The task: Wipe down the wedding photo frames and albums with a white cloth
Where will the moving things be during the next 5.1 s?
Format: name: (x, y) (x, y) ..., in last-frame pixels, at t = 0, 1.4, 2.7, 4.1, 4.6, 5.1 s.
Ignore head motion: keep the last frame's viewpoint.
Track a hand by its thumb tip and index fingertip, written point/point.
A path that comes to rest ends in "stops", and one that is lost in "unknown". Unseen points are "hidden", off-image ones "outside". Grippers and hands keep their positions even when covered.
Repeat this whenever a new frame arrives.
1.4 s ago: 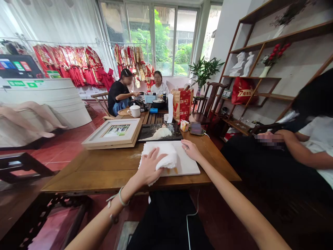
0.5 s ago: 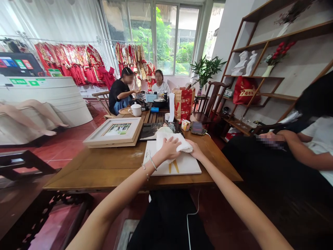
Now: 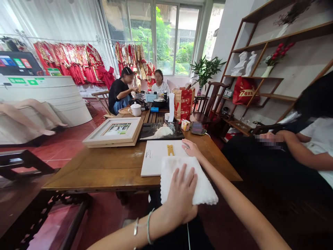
white cloth: (185, 181) (152, 146) (164, 142) (179, 187) (162, 146) (162, 171)
left hand: (197, 203)/(198, 175) (155, 155)/(163, 145) (173, 147)/(174, 144) (188, 210)/(195, 183) (164, 156)/(171, 144) (163, 193)/(173, 169)

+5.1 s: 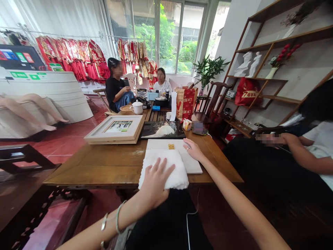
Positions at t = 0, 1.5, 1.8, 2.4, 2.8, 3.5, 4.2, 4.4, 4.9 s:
white cloth: (163, 170) (155, 141) (153, 161) (156, 145) (171, 142) (186, 174) (177, 165) (173, 171) (165, 155)
left hand: (164, 192)/(175, 168) (159, 147)/(161, 141) (153, 174)/(163, 159) (162, 151)/(165, 142) (179, 151)/(179, 143) (196, 193)/(198, 170) (183, 182)/(189, 163) (177, 190)/(185, 169) (163, 165)/(175, 151)

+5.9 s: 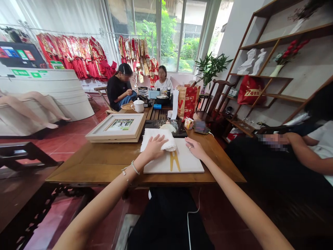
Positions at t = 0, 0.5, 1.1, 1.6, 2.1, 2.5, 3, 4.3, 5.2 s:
white cloth: (158, 140) (155, 171) (156, 140) (154, 160) (155, 164) (162, 141) (179, 148) (176, 161) (152, 150)
left hand: (160, 151)/(168, 140) (148, 192)/(169, 168) (160, 147)/(165, 139) (153, 178)/(166, 157) (156, 180)/(167, 160) (170, 144)/(171, 141) (187, 160)/(189, 149) (182, 176)/(187, 162) (153, 161)/(161, 149)

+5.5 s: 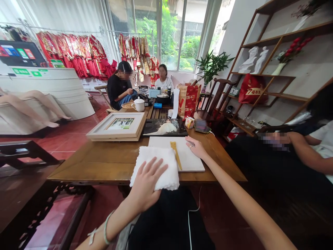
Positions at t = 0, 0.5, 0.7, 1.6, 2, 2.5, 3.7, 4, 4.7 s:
white cloth: (156, 169) (156, 139) (156, 146) (166, 139) (179, 145) (189, 175) (170, 150) (168, 140) (154, 147)
left hand: (155, 187)/(168, 166) (161, 146)/(164, 137) (160, 156)/(166, 144) (174, 145)/(174, 137) (189, 158)/(187, 144) (198, 197)/(205, 179) (174, 160)/(177, 149) (174, 147)/(178, 139) (160, 157)/(166, 144)

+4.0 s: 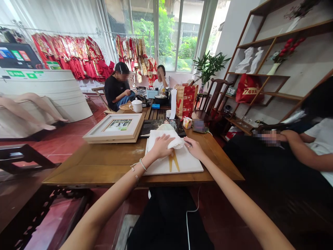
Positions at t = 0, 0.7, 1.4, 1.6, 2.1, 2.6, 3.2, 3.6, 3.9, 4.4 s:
white cloth: (165, 141) (151, 148) (152, 153) (152, 142) (150, 177) (159, 146) (177, 150) (186, 169) (178, 150) (182, 163)
left hand: (172, 148)/(175, 139) (158, 158)/(163, 145) (157, 165)/(164, 149) (158, 150)/(162, 139) (151, 194)/(164, 168) (169, 151)/(171, 140) (189, 164)/(188, 150) (199, 188)/(198, 167) (190, 162)/(189, 150) (193, 182)/(194, 161)

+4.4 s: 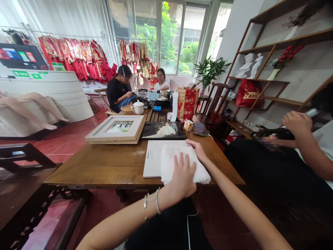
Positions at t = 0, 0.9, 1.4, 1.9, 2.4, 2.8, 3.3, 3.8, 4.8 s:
white cloth: (183, 165) (171, 147) (172, 164) (167, 144) (165, 145) (148, 155) (151, 174) (154, 143) (156, 147)
left hand: (195, 185)/(195, 164) (178, 158)/(183, 148) (175, 182)/(185, 167) (171, 154)/(175, 143) (169, 154)/(172, 143) (151, 166)/(158, 151) (151, 193)/(164, 169) (159, 152)/(163, 141) (163, 157)/(166, 145)

